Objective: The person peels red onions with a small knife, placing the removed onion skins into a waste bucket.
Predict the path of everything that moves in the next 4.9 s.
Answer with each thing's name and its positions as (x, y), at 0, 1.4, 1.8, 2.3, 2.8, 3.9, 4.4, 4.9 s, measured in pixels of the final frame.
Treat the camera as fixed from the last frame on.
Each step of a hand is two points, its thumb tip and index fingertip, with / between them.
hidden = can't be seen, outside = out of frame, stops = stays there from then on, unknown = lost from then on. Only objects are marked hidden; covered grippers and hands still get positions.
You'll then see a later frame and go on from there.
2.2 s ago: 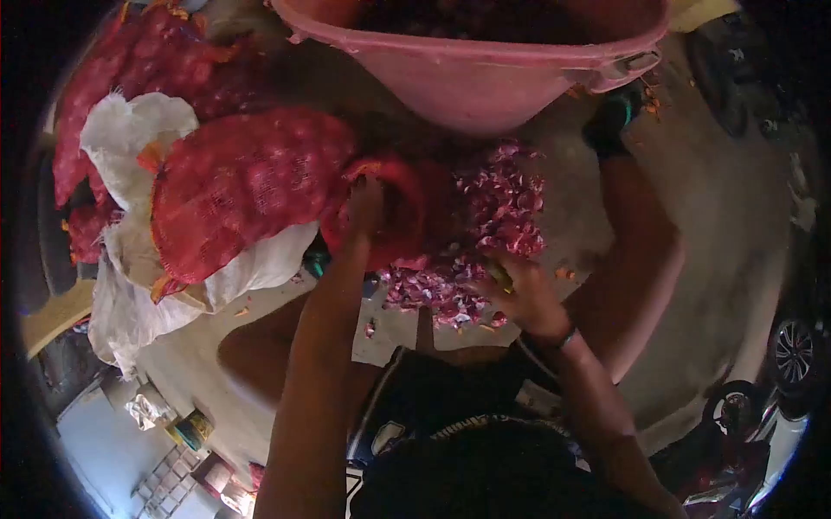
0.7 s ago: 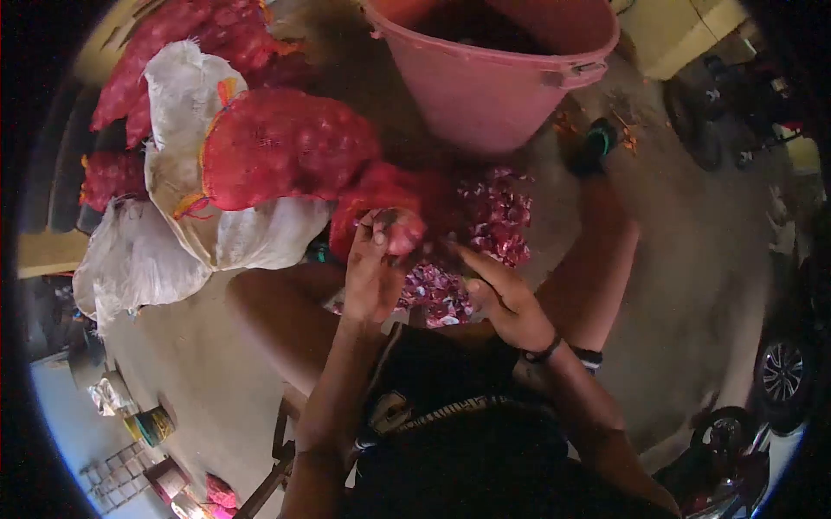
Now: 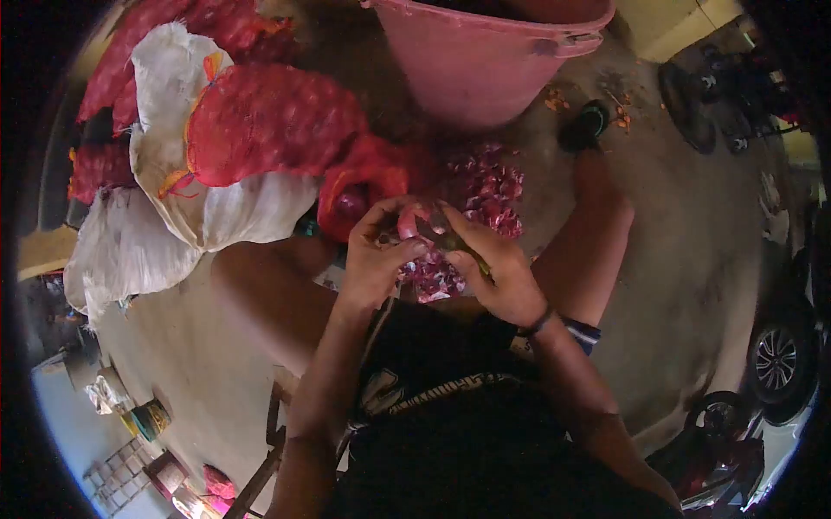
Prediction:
small knife with yellow-green handle: (458, 244) (445, 247) (448, 245) (448, 249) (453, 247) (459, 255) (485, 238) (484, 262)
red onion: (415, 223) (418, 216) (417, 222) (419, 222) (420, 223) (429, 226) (432, 235) (446, 241)
left hand: (424, 243)/(415, 201) (420, 234)/(403, 201) (421, 237)/(404, 203) (424, 244)/(404, 204) (425, 248)/(403, 206) (432, 248)/(413, 199) (436, 250)/(427, 213) (446, 254)/(449, 221)
right hand: (454, 257)/(450, 208) (450, 262)/(455, 214) (453, 256)/(449, 218) (448, 266)/(454, 214) (455, 264)/(456, 224) (458, 269)/(474, 211) (481, 245)/(491, 209) (483, 277)/(480, 230)

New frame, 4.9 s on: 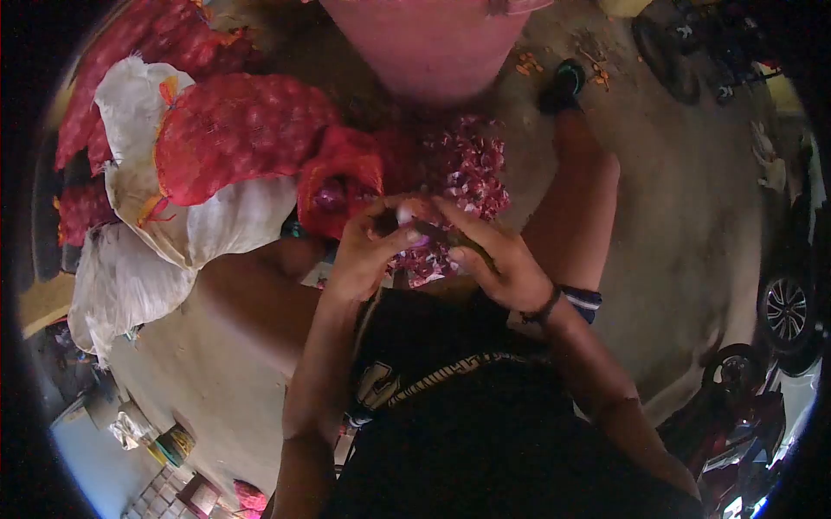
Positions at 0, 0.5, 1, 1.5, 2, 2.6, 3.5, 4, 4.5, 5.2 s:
small knife with yellow-green handle: (454, 237) (466, 213) (491, 216) (489, 208) (442, 209) (470, 217) (431, 217) (485, 197) (448, 203) (440, 229)
red onion: (415, 221) (420, 226) (416, 216) (401, 197) (405, 202) (420, 211) (379, 206) (372, 201) (382, 209) (388, 226)
left hand: (416, 234)/(417, 199) (418, 247)/(417, 198) (416, 223)/(412, 178) (392, 205)/(393, 170) (417, 217)/(393, 175) (408, 232)/(409, 178) (372, 226)/(363, 179) (335, 204)/(367, 174) (340, 192)/(379, 182) (353, 200)/(386, 204)
right hand: (457, 253)/(446, 203) (470, 226)/(455, 201) (498, 193)/(481, 175) (495, 196)/(481, 171) (452, 220)/(442, 191) (475, 192)/(444, 164) (426, 237)/(419, 188) (470, 201)/(473, 153) (455, 226)/(441, 186) (444, 253)/(425, 206)

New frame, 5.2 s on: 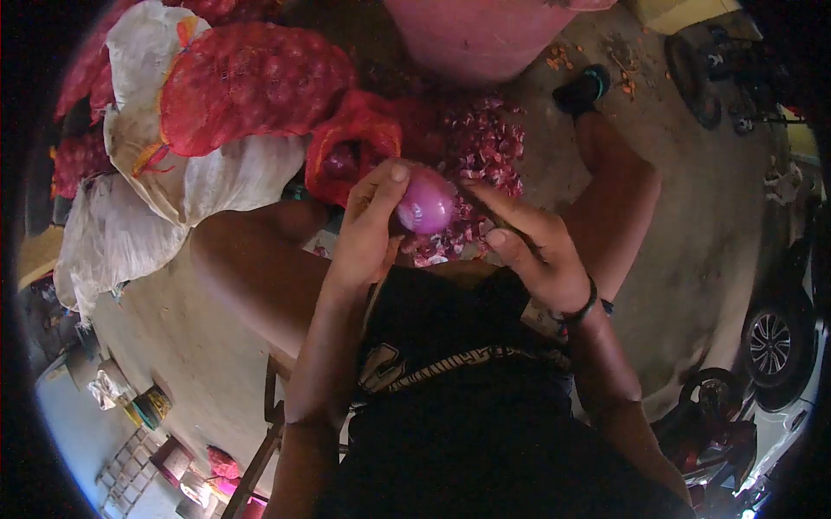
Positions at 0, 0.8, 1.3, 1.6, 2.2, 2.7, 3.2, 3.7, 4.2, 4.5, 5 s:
small knife with yellow-green handle: (487, 213) (497, 178) (477, 183) (475, 163) (474, 167) (479, 170) (481, 183) (486, 209) (487, 227) (486, 221) (495, 225)
red onion: (423, 201) (401, 131) hidden hidden hidden hidden hidden hidden hidden hidden hidden
red onion with dry stem: hidden hidden hidden hidden hidden hidden (402, 148) (436, 173) (459, 189) (455, 189) (454, 200)
left hand: (390, 167)/(423, 177) (381, 118)/(391, 102) (354, 172)/(354, 169) (368, 155)/(368, 150) (379, 150)/(379, 144) (358, 174)/(359, 167) (389, 172)/(383, 123) (441, 212)/(424, 139) (460, 226)/(439, 161) (459, 231)/(431, 160) (456, 244)/(431, 170)
right hand: (488, 239)/(473, 185) (488, 186)/(486, 162) (461, 193)/(467, 177) (461, 167)/(475, 165) (464, 175)/(468, 163) (465, 180)/(469, 154) (484, 206)/(475, 162) (486, 229)/(488, 172) (491, 249)/(501, 187) (487, 243)/(499, 174) (497, 248)/(496, 183)

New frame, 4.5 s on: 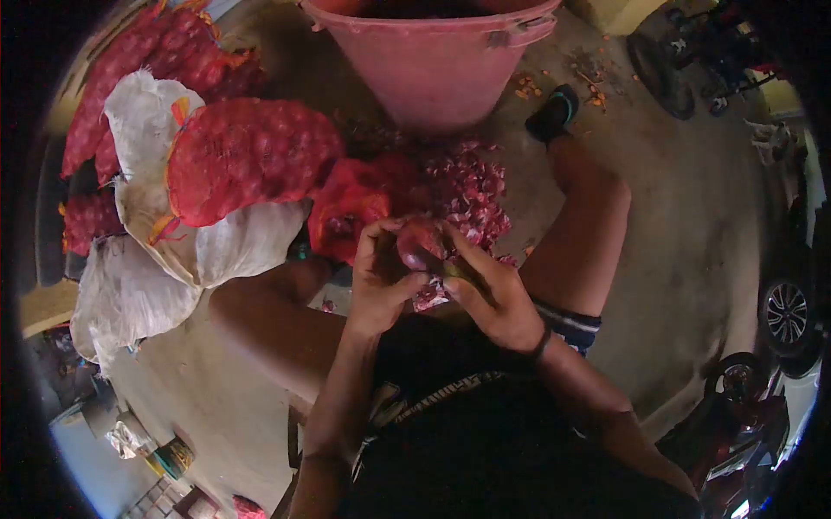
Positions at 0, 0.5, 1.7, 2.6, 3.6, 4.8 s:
small knife with yellow-green handle: (448, 267) (456, 270) (472, 260) (450, 248) (469, 259) (458, 258)
left hand: (428, 279)/(398, 223) (428, 290)/(400, 231) (415, 262)/(405, 212) (427, 249)/(403, 221) (419, 283)/(405, 222) (430, 257)/(395, 209)
right hand: (451, 285)/(454, 226) (460, 289)/(454, 234) (477, 265)/(454, 244) (450, 265)/(457, 212) (481, 254)/(455, 235) (457, 272)/(455, 230)

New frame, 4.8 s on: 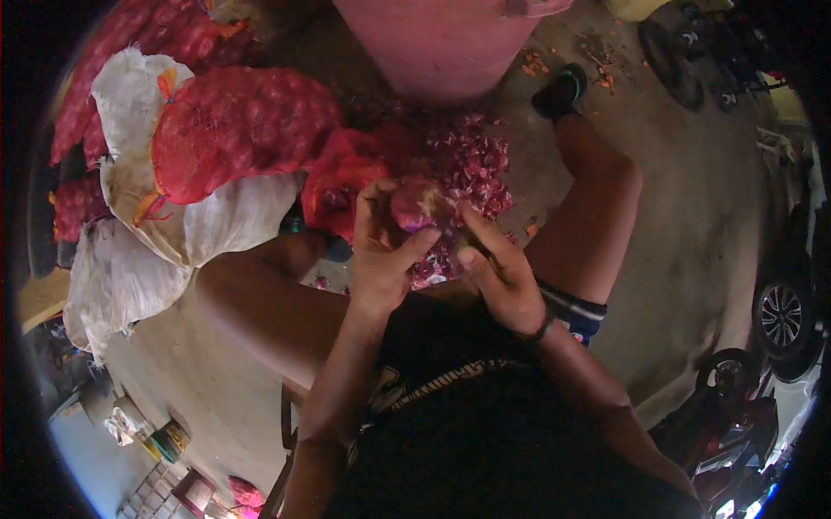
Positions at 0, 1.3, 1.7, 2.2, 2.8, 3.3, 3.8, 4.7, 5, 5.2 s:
small knife with yellow-green handle: (466, 237) (500, 229) (513, 198) (508, 199) (489, 219) (486, 227) (528, 173) (463, 236) (480, 216) (495, 196)
red onion with dry stem: (418, 208) (436, 228) (441, 249) (427, 234) (426, 237) (428, 241) (443, 253) (415, 225) (426, 234) (426, 228)
left hand: (436, 236)/(397, 182) (438, 259)/(422, 197) (439, 272)/(435, 213) (418, 260)/(408, 189) (438, 251)/(427, 199) (431, 246)/(428, 198) (435, 269)/(439, 211) (402, 239)/(399, 194) (409, 245)/(411, 199) (406, 241)/(412, 199)
right hand: (465, 254)/(464, 207) (473, 244)/(484, 212) (486, 208)/(485, 205) (490, 204)/(495, 197) (476, 235)/(485, 220) (467, 241)/(478, 216) (510, 182)/(522, 168) (469, 254)/(456, 213) (488, 225)/(472, 193) (500, 206)/(491, 175)

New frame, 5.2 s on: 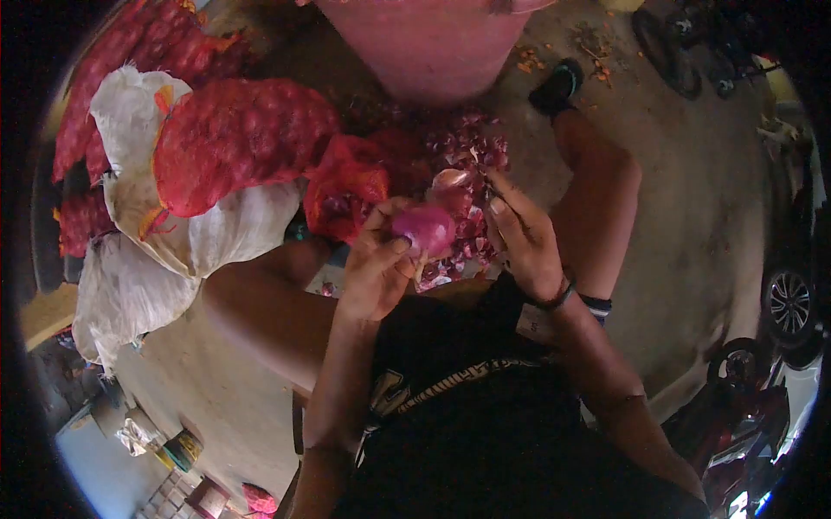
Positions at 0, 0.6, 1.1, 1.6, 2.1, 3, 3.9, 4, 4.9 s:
small knife with yellow-green handle: (491, 195) (455, 235) (458, 213) (452, 231) (474, 206) (459, 219) (498, 215) (503, 213) (484, 215)
red onion with dry stem: (422, 230) (399, 198) (403, 206) (403, 206) (409, 219) (404, 220) (427, 232) (429, 240) (398, 207)
left hand: (403, 244)/(408, 202) (385, 213)/(386, 182) (387, 224)/(384, 180) (389, 227)/(387, 181) (387, 239)/(390, 187) (391, 237)/(384, 187) (412, 255)/(402, 202) (415, 264)/(408, 206) (391, 227)/(374, 179)
right hand: (496, 205)/(486, 174) (453, 249)/(453, 196) (463, 230)/(455, 191) (457, 245)/(443, 202) (478, 221)/(467, 183) (466, 235)/(450, 197) (474, 227)/(471, 201) (464, 225)/(462, 211) (483, 224)/(475, 198)

